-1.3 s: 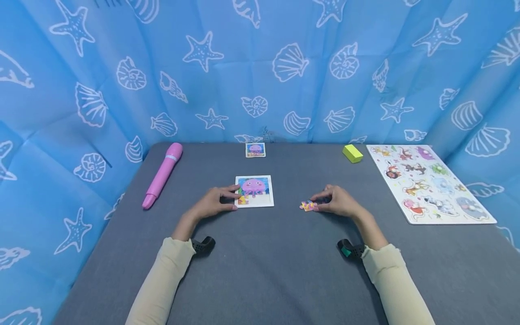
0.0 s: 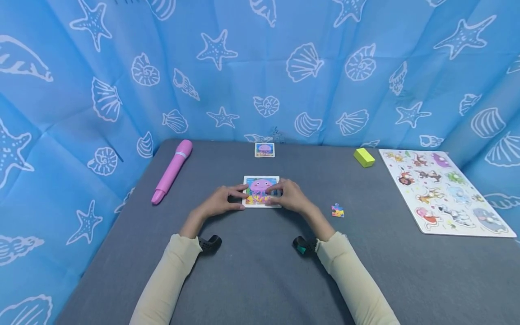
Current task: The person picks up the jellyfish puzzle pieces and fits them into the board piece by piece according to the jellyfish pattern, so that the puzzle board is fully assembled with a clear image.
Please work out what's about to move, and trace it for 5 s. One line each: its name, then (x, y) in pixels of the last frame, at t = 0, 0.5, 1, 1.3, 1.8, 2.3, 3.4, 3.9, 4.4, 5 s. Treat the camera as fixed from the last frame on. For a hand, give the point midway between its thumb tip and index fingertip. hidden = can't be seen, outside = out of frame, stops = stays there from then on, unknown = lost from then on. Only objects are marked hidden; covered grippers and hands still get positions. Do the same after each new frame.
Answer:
blue and orange corner jigsaw piece: (337, 210) (337, 210) (337, 210) (337, 210) (337, 210) (337, 210) (334, 208) (287, 200) (274, 198) (272, 199)
right hand: (270, 198) (265, 199) (265, 200) (265, 198) (290, 193) (335, 203) (341, 209) (295, 202) (280, 201) (275, 199)

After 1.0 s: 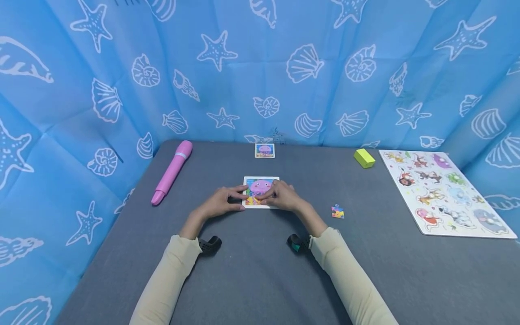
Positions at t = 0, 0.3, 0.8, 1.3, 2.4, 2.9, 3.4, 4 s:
blue and orange corner jigsaw piece: (337, 211) (337, 211) (337, 211) (337, 211) (334, 209) (287, 201) (274, 199) (272, 199)
right hand: (265, 201) (265, 199) (290, 194) (335, 204) (341, 210) (295, 203) (280, 202) (275, 200)

